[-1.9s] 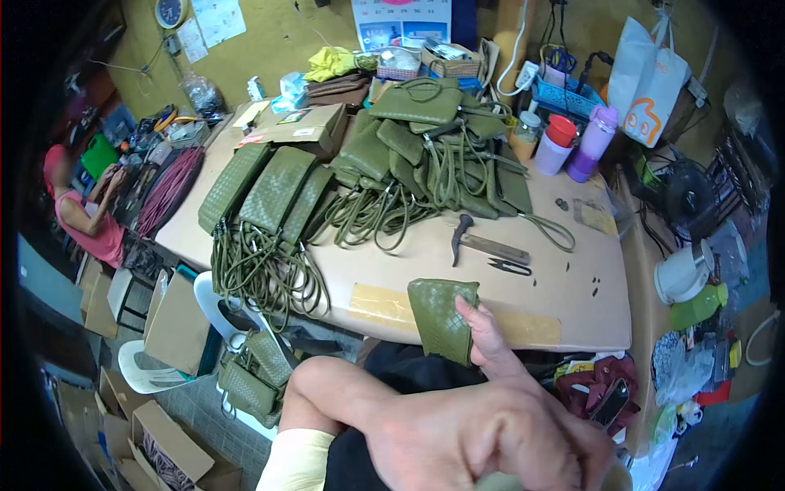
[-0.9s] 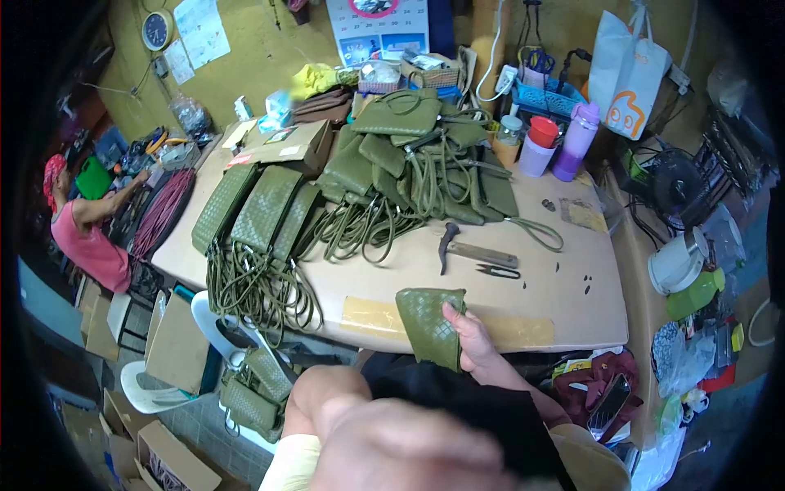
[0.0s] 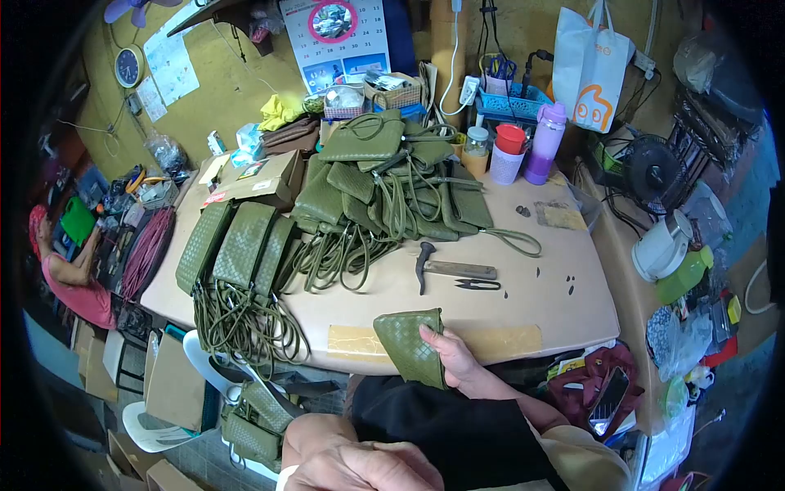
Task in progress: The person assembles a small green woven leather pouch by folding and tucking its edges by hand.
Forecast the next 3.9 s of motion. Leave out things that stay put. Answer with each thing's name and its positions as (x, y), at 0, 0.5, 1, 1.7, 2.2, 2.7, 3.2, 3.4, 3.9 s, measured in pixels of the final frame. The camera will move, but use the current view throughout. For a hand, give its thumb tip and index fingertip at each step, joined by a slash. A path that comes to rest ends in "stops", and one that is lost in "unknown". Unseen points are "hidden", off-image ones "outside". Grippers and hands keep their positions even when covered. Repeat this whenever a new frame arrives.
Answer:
green woven leather pouch: (411, 346) (409, 347) (430, 336) (424, 338) (409, 345) (423, 357) (423, 357) (424, 357) (419, 353)
left hand: outside outside (329, 352)/(332, 365) (399, 323)/(398, 306) (388, 310)/(383, 318) (415, 320)/(411, 321) (412, 328)/(410, 324) (408, 328)/(407, 323) (406, 329)/(411, 319)
right hand: (423, 327)/(404, 327) (421, 327)/(402, 326) (465, 304)/(429, 302) (440, 312)/(414, 310) (433, 318)/(443, 302) (422, 309)/(428, 316) (426, 310)/(432, 314) (420, 316)/(428, 320) (423, 322)/(423, 315)

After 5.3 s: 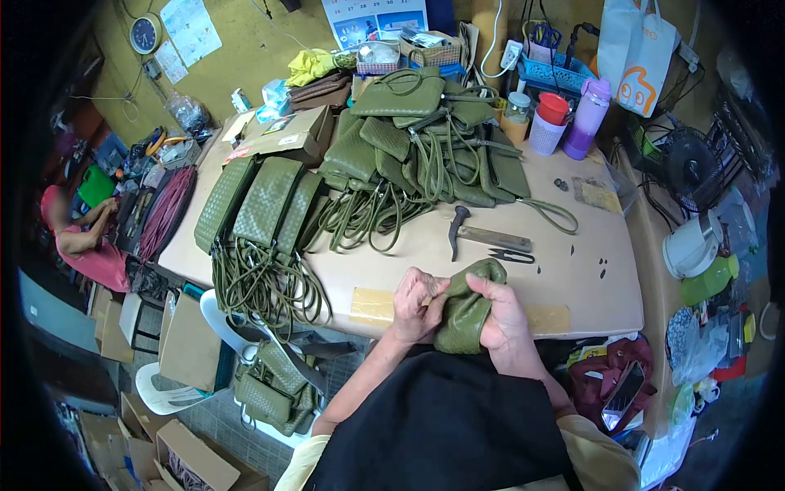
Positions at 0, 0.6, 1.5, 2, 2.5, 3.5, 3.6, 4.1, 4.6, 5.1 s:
green woven leather pouch: (464, 309) (460, 311) (456, 318) (442, 324) (453, 314) (446, 323) (453, 307) (457, 277) (429, 293) (410, 296)
left hand: (445, 288)/(442, 285) (448, 277)/(440, 279) (433, 271)/(434, 272) (439, 283)/(438, 275) (455, 290)/(451, 269) (446, 300)/(438, 284) (416, 298)/(409, 281) (402, 282)/(389, 275) (424, 293)/(427, 264) (412, 295)/(425, 274)
right hand: (468, 276)/(465, 272) (474, 279)/(458, 270) (467, 285)/(472, 259) (448, 272)/(456, 279) (484, 270)/(491, 258) (474, 294)/(477, 281) (490, 285)/(493, 273) (460, 276)/(469, 256) (446, 272)/(450, 251) (433, 287)/(445, 283)

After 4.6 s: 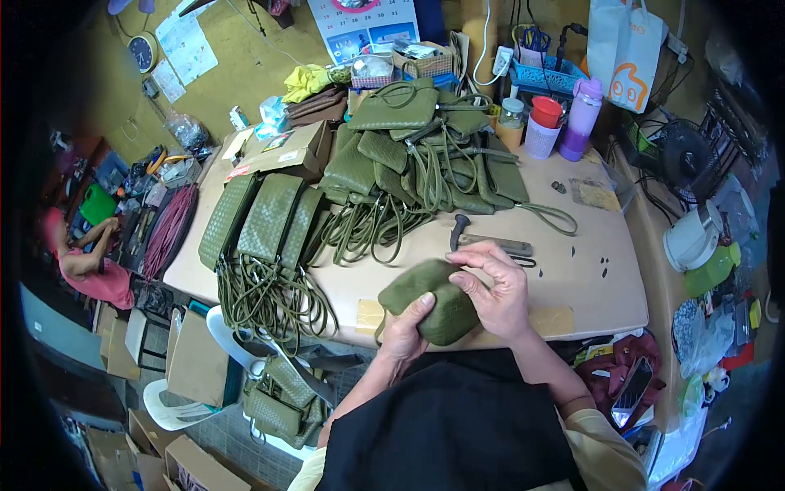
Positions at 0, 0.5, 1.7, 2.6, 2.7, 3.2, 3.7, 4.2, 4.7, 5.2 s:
green woven leather pouch: (432, 301) (414, 305) (476, 297) (455, 337) (454, 336) (435, 308) (459, 319) (454, 317) (453, 313) (456, 292)
left hand: (427, 301)/(429, 273) (415, 304)/(428, 283) (413, 316)/(432, 298) (438, 308)/(438, 299) (440, 307)/(441, 299) (375, 286)/(375, 277) (398, 296)/(399, 297) (452, 344)/(426, 302) (427, 343)/(418, 301) (421, 318)/(428, 291)
right hand: (447, 280)/(451, 259) (436, 296)/(447, 291) (474, 254)/(477, 254) (451, 301)/(456, 294) (450, 301)/(456, 293) (477, 297)/(485, 281) (507, 282)/(510, 295) (467, 344)/(480, 295) (488, 335)/(484, 302) (476, 304)/(492, 284)

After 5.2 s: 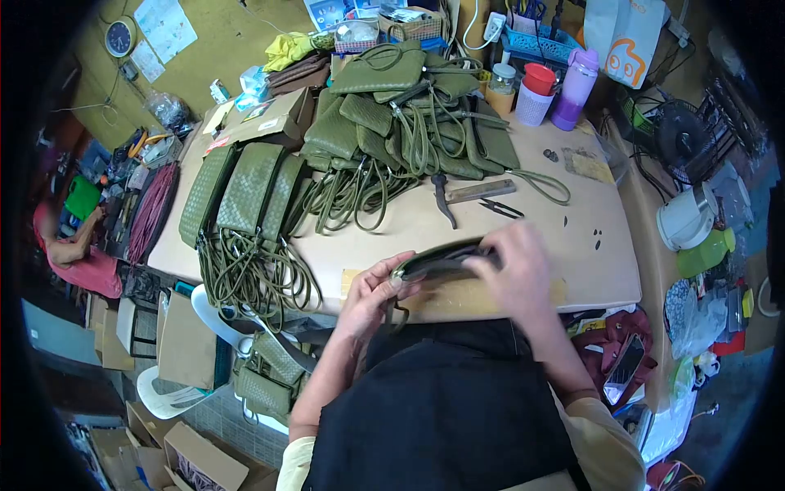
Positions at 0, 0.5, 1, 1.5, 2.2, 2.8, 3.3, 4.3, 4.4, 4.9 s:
green woven leather pouch: (444, 260) (456, 256) (455, 262) (439, 267) (455, 287) (463, 267) (455, 275) (455, 282) stops
small dark rubbing stone: (551, 155) (551, 155) (551, 155) (551, 155) (551, 155) (507, 184) (444, 227) (394, 266) (404, 262) (391, 269)
left hand: (407, 288)/(414, 260) (430, 293)/(428, 274) (400, 261)/(400, 252) (407, 265)/(404, 255) (408, 272)/(409, 266) (413, 267)/(412, 261) (411, 269)/(412, 268) stops
right hand: (466, 273)/(483, 252) (445, 285)/(446, 280) (505, 247)/(512, 226) (440, 268)/(442, 251) (410, 264)/(421, 266) (543, 157)/(542, 147) (452, 232)/(441, 220) (407, 270)/(403, 261) (414, 263)/(411, 255) (404, 268)/(401, 260)

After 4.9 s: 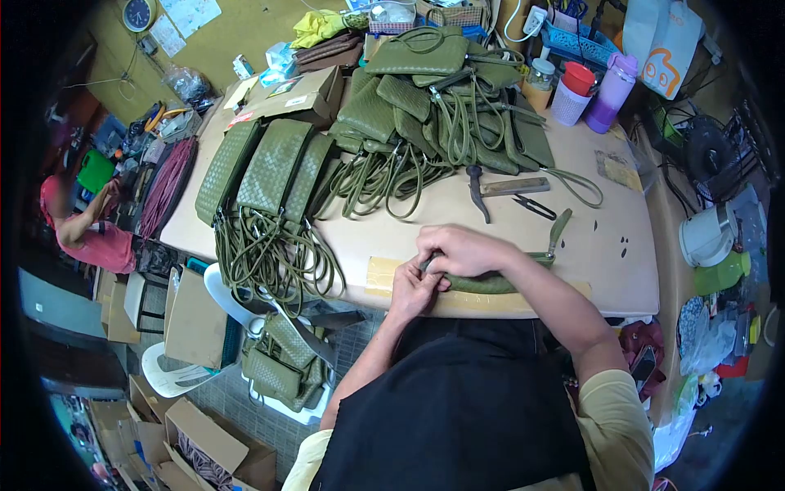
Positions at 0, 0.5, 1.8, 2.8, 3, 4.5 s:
green woven leather pouch: (486, 280) (481, 276) (469, 262) stops
small dark rubbing stone: (427, 261) (452, 238) (457, 263) (499, 230) hidden (438, 272)
left hand: (443, 266)/(444, 261) (443, 268)/(444, 263) (438, 263)/(439, 261) (436, 270)/(438, 263) (436, 276)/(436, 266) (457, 311)/(464, 280)
right hand: (438, 261)/(435, 252) (449, 254)/(448, 246) (460, 269)/(459, 260) (493, 239)/(489, 232) (484, 288)/(491, 271) (449, 269)/(443, 264)

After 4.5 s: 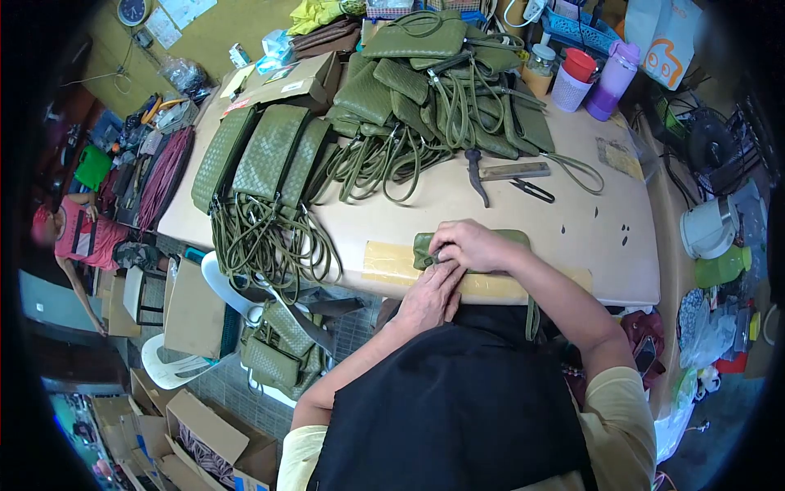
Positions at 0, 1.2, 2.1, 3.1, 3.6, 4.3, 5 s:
small dark rubbing stone: (435, 255) hidden hidden hidden (527, 261) hidden hidden
left hand: (456, 296)/(462, 265) (462, 279)/(467, 251) (478, 288)/(488, 264) (479, 292)/(496, 265) (476, 296)/(486, 270) (473, 295)/(479, 267) (469, 292)/(471, 270)
right hand: (447, 254)/(441, 248) (503, 283)/(511, 272) (514, 260)/(511, 253) (524, 274)/(519, 264) (524, 270)/(518, 260) (509, 263)/(508, 259) (501, 245)/(499, 243)

